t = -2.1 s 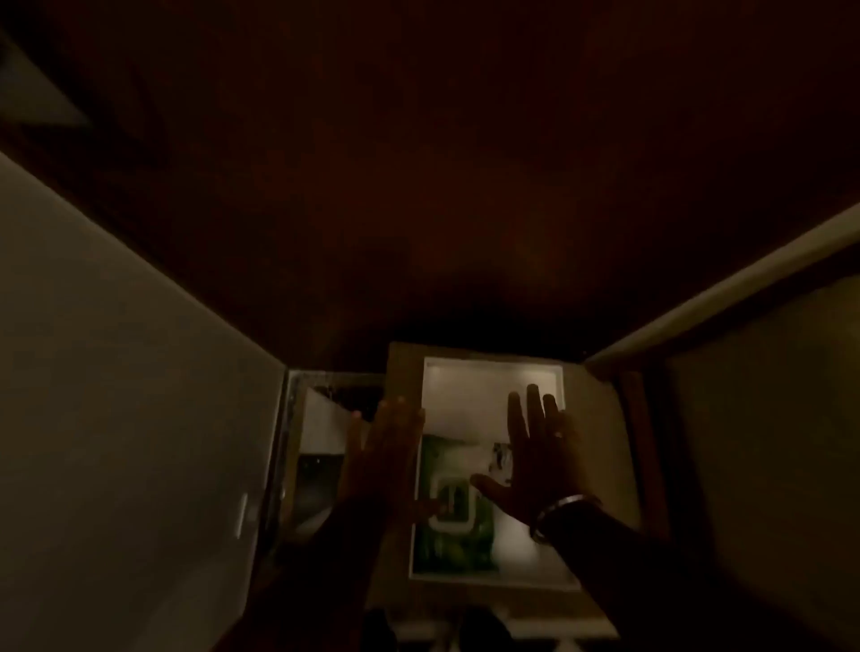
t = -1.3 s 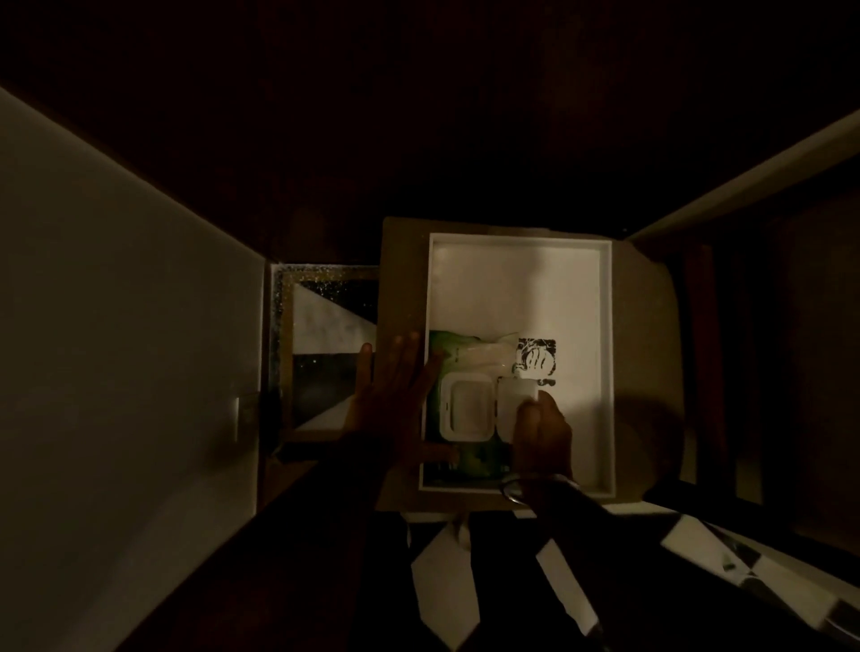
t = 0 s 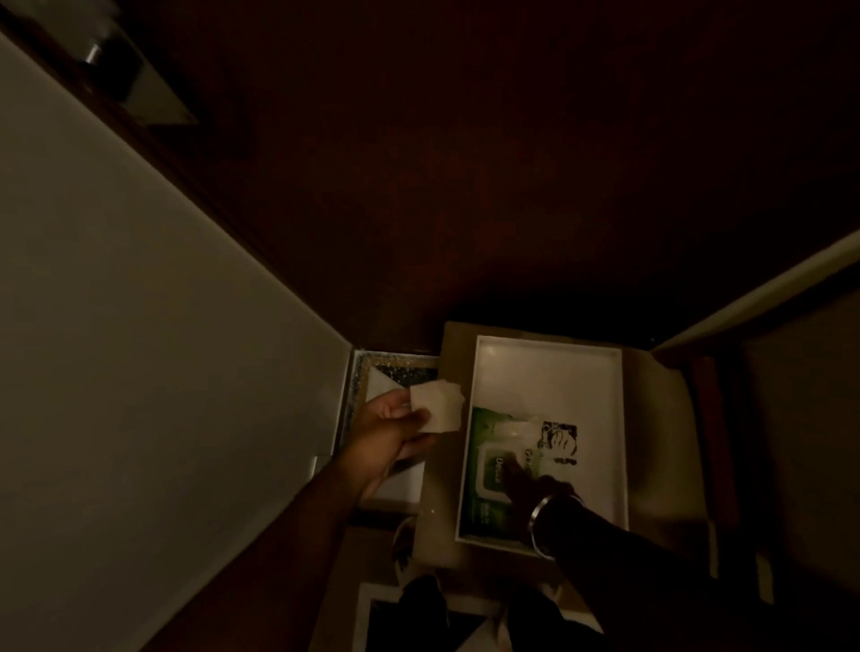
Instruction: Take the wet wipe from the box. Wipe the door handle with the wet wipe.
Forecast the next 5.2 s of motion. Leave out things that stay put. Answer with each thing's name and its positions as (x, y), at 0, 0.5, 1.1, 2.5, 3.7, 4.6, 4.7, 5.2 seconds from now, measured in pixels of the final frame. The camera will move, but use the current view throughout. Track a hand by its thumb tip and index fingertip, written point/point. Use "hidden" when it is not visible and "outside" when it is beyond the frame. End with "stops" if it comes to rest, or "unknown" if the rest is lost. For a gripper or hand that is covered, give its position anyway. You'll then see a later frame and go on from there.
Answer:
white wet wipe: (437, 406) (448, 431) (409, 378) (30, 18) (200, 54) outside (17, 15) outside
green wet wipe pack with flip lid: (504, 472) (498, 471) (517, 532) hidden hidden hidden hidden hidden
left hand: (427, 415)/(432, 394) (435, 420)/(442, 413) (385, 358)/(397, 353) outside (183, 77)/(139, 40) (28, 49)/outside (18, 49)/outside outside
right hand: (514, 525)/(500, 453) (487, 535)/(483, 450) (439, 361)/(434, 350) unknown

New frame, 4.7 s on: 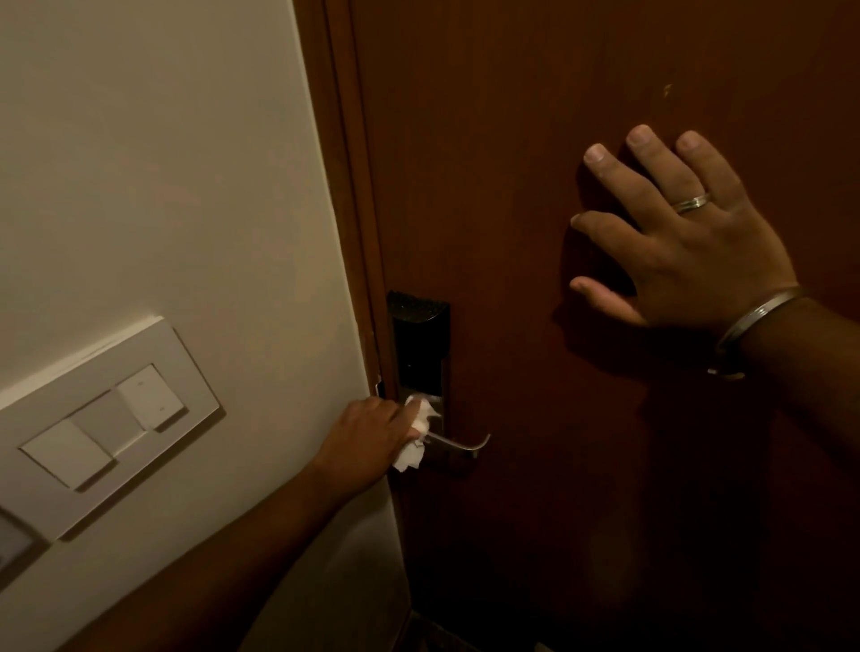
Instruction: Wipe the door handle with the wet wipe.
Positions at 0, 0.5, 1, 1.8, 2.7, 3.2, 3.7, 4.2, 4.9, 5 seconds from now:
white wet wipe: (414, 433) (417, 435) (423, 422) (427, 422) (430, 423) (431, 420) (430, 420) (443, 430) (395, 397) (405, 405)
left hand: (406, 446)/(412, 409) (419, 439)/(420, 405) (429, 440)/(431, 410) (419, 402)/(416, 408) (432, 459)/(449, 432) (411, 438)/(433, 416) (408, 447)/(429, 415) (431, 471)/(445, 434) (414, 428)/(408, 416) (418, 426)/(418, 414)

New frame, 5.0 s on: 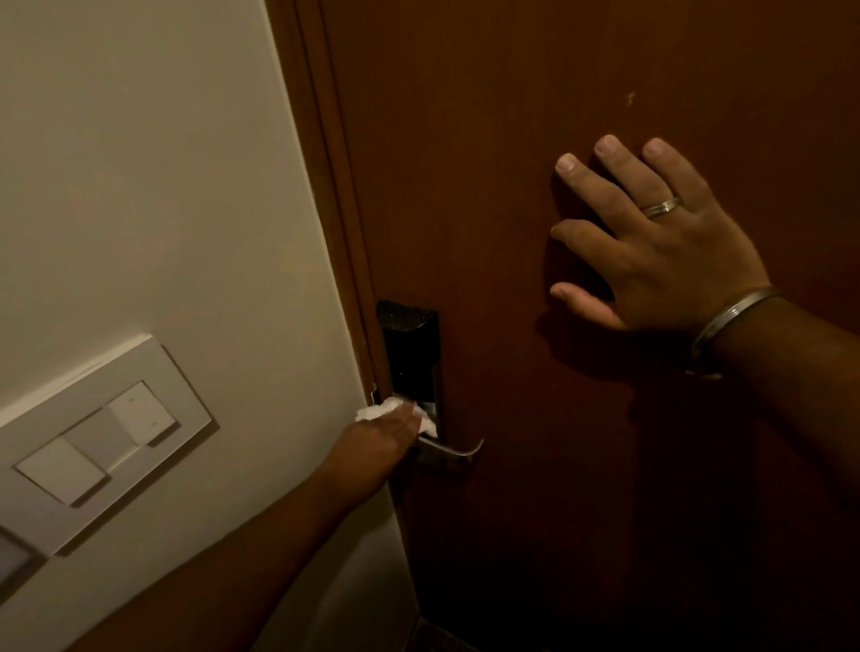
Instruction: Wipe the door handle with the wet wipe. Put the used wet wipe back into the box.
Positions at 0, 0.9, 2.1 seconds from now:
white wet wipe: (399, 413) (463, 481) outside
left hand: (412, 433)/(412, 421) (466, 498)/(477, 463) outside
right hand: (551, 276)/(577, 212) (553, 277)/(576, 211) outside

